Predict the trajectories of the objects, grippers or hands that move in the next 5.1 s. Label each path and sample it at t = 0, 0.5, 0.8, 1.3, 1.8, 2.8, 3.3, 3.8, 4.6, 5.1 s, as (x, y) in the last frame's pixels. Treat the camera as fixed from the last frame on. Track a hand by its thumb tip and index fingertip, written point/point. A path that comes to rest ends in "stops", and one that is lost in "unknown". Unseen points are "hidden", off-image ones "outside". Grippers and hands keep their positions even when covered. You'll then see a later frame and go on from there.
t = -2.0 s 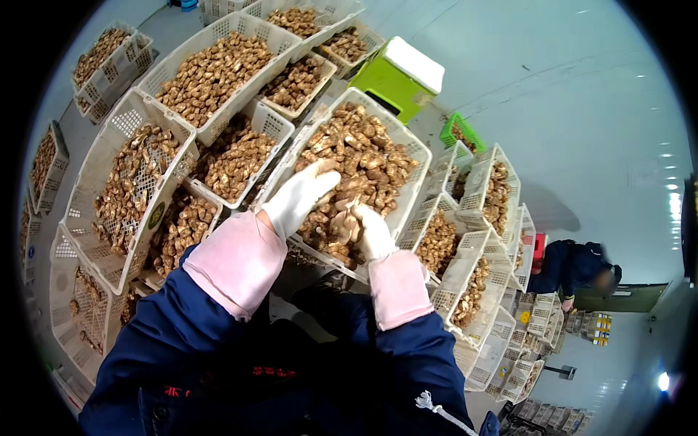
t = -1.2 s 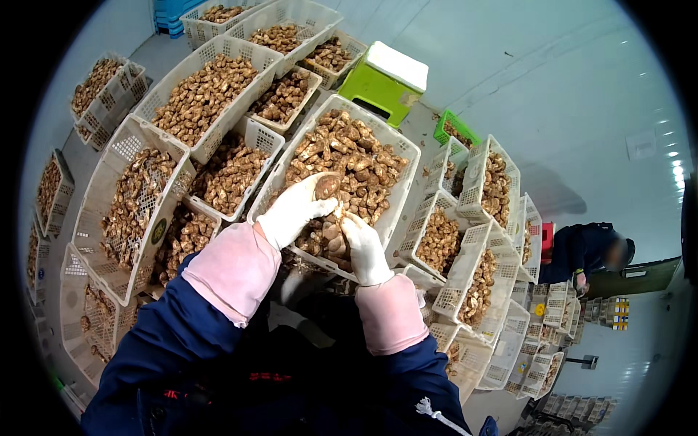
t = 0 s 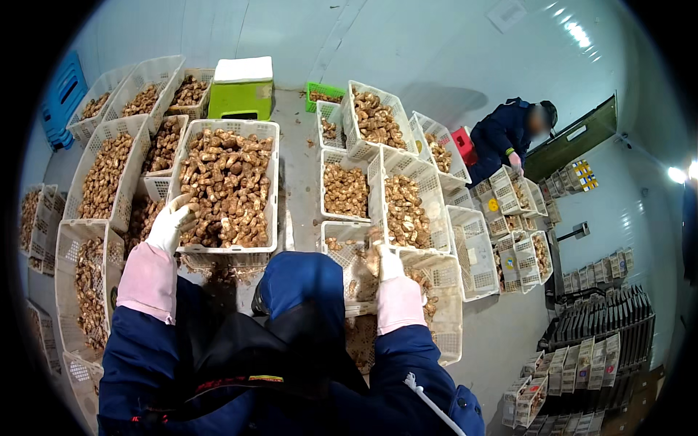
brown mushroom with a pale stem: hidden hidden hidden (204, 194) (414, 271) hidden hidden hidden hidden hidden
brown mushroom with a thick stem: hidden hidden hidden hidden hidden hidden hidden (177, 189) (208, 192) (212, 190)
left hand: (188, 202)/(190, 193) (159, 189)/(162, 185) (156, 177)/(162, 175) (187, 188)/(195, 181) (163, 182)/(168, 177) (143, 180)/(150, 175) (137, 184)/(143, 179) (136, 183)/(141, 178) (191, 195)/(201, 196) (203, 193)/(206, 186)
right hand: (381, 243)/(371, 245) (279, 192)/(279, 184) (249, 187)/(239, 167) (221, 180)/(220, 178) (395, 268)/(414, 259) (217, 199)/(220, 189) (191, 182)/(199, 167) (181, 190)/(172, 184) (216, 199)/(210, 171) (214, 204)/(216, 174)

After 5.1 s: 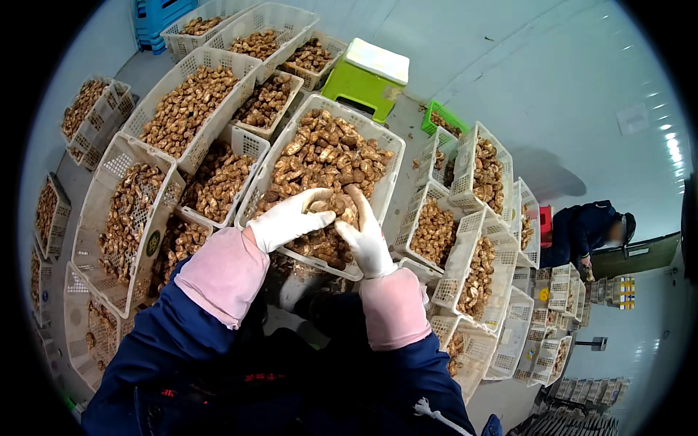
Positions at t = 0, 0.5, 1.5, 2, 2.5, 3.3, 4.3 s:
brown mushroom with a thick stem: (341, 206) (331, 209) (334, 213) (344, 204) (434, 274) (418, 337) hidden
small brown mushroom: hidden (312, 196) (321, 192) (318, 202) (314, 205) (285, 194) hidden
left hand: (333, 210)/(334, 197) (326, 201)/(331, 205) (317, 186)/(322, 182) (322, 203)/(326, 198) (322, 208)/(312, 201) (294, 214)/(298, 191) (302, 219)/(313, 215)
right hand: (338, 223)/(350, 188) (336, 226)/(339, 187) (334, 231)/(332, 219) (358, 197)/(357, 186) (446, 272)/(447, 257) (423, 341)/(428, 325) (398, 236)/(409, 216)

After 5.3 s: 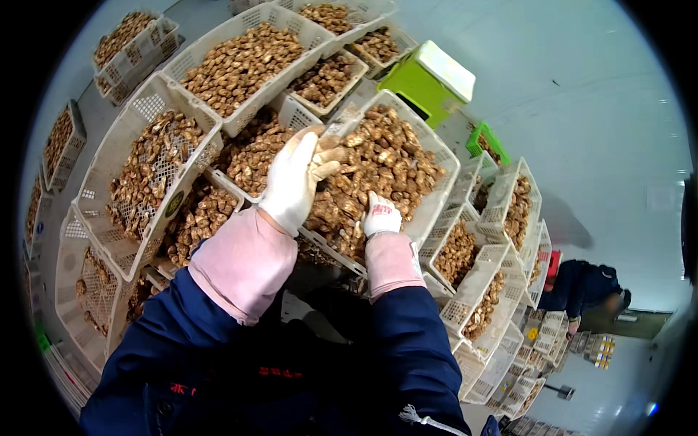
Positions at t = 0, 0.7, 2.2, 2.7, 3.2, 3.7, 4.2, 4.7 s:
long brown mushroom with a broad cap: hidden hidden (384, 196) (384, 205) (395, 210) (144, 190) (101, 254) hidden
left hand: (311, 134)/(323, 129) (313, 143)/(325, 140) (383, 192)/(386, 178) (391, 213)/(391, 189) (399, 221)/(383, 188) (153, 187)/(156, 165) (98, 244)/(97, 235) (318, 171)/(325, 174)
right hand: (364, 212)/(372, 195) (340, 162)/(350, 143) (405, 215)/(387, 207) (401, 221)/(380, 223) (398, 226)/(392, 213) (395, 214)/(397, 196) (389, 218)/(397, 204) (356, 222)/(364, 205)

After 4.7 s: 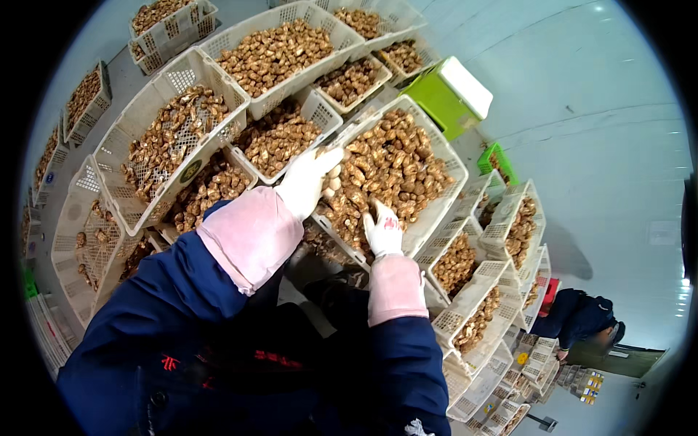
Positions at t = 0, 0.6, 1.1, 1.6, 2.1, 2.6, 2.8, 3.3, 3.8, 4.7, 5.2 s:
brown mushroom with a round cap: hidden hidden hidden hidden (393, 193) (403, 194) (408, 189) (336, 121) (236, 124) (158, 270) hidden
left hand: (340, 152)/(345, 157) (340, 138)/(347, 137) (337, 136)/(346, 135) (337, 136)/(344, 135) (384, 179)/(392, 173) (400, 191)/(406, 188) (405, 199)/(411, 210) (334, 139)/(362, 129) (234, 151)/(256, 125) (146, 266)/(154, 266) (109, 253)/(113, 252)
right hand: (366, 215)/(376, 200) (368, 182)/(376, 164) (356, 203)/(360, 189) (349, 187)/(364, 176) (386, 207)/(405, 189) (396, 206)/(388, 202) (401, 205)/(389, 200) (396, 187)/(381, 180) (387, 189)/(389, 183) (387, 213)/(390, 207) (385, 219)/(385, 212)

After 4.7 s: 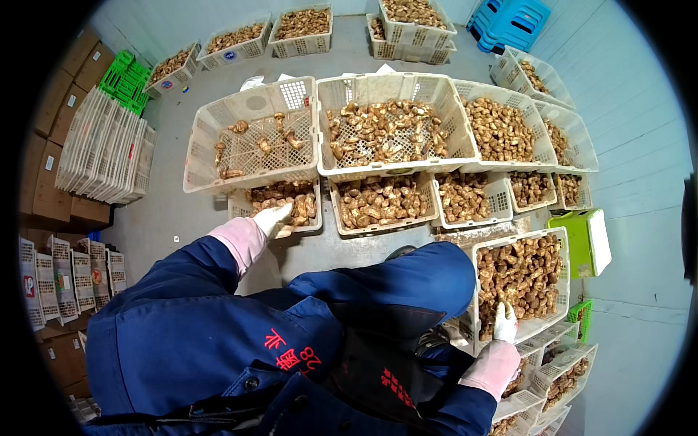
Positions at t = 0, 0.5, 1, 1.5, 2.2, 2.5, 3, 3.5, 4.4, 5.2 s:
stubby tan mushroom: hidden hidden hidden hidden hidden (536, 271) (519, 303) (541, 300) (531, 290) (268, 217)
left hand: (286, 204)/(287, 208) (251, 163)/(254, 166) (248, 159)/(251, 162) (267, 170)/(272, 186) (534, 246)/(532, 251) (533, 244)/(531, 249) (515, 298)/(529, 293) (534, 301)/(523, 311) (530, 299)/(527, 293) (276, 213)/(272, 216)
right hand: (500, 303)/(502, 300) (497, 307)/(498, 302) (488, 308)/(493, 307) (480, 300)/(484, 298) (541, 268)/(562, 265) (528, 274)/(537, 266) (537, 305)/(531, 295) (538, 302)/(528, 290) (529, 299)/(527, 292) (522, 306)/(526, 300)

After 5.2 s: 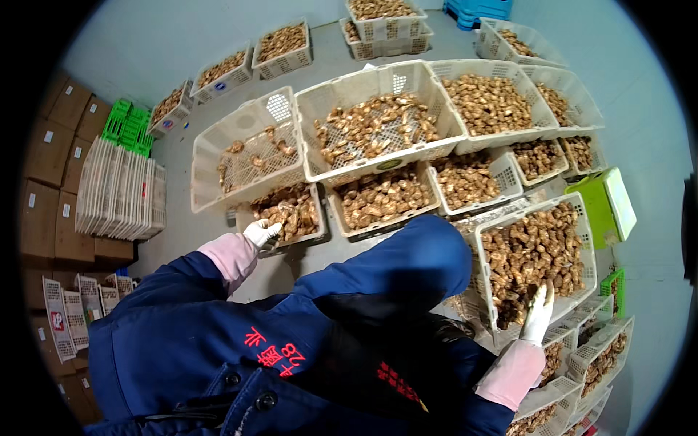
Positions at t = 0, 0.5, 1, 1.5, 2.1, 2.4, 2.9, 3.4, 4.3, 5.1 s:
brown mushroom with a mottled stem: hidden hidden hidden hidden hidden hidden (531, 274) (550, 274) (565, 291) hidden
left hand: (280, 223)/(279, 227) (289, 227)/(285, 212) (300, 238)/(297, 226) (275, 150)/(270, 127) (528, 215)/(524, 211) (538, 223)/(535, 219) (529, 270)/(543, 256) (547, 260)/(540, 277) (552, 269)/(537, 291) (539, 224)/(540, 233)
right hand: (543, 286)/(548, 279) (531, 296)/(538, 289) (522, 305)/(528, 297) (503, 297)/(512, 291) (528, 297)/(533, 292) (539, 271)/(555, 269) (546, 284)/(537, 271) (548, 270)/(548, 260) (561, 297)/(561, 288) (558, 362)/(559, 356)

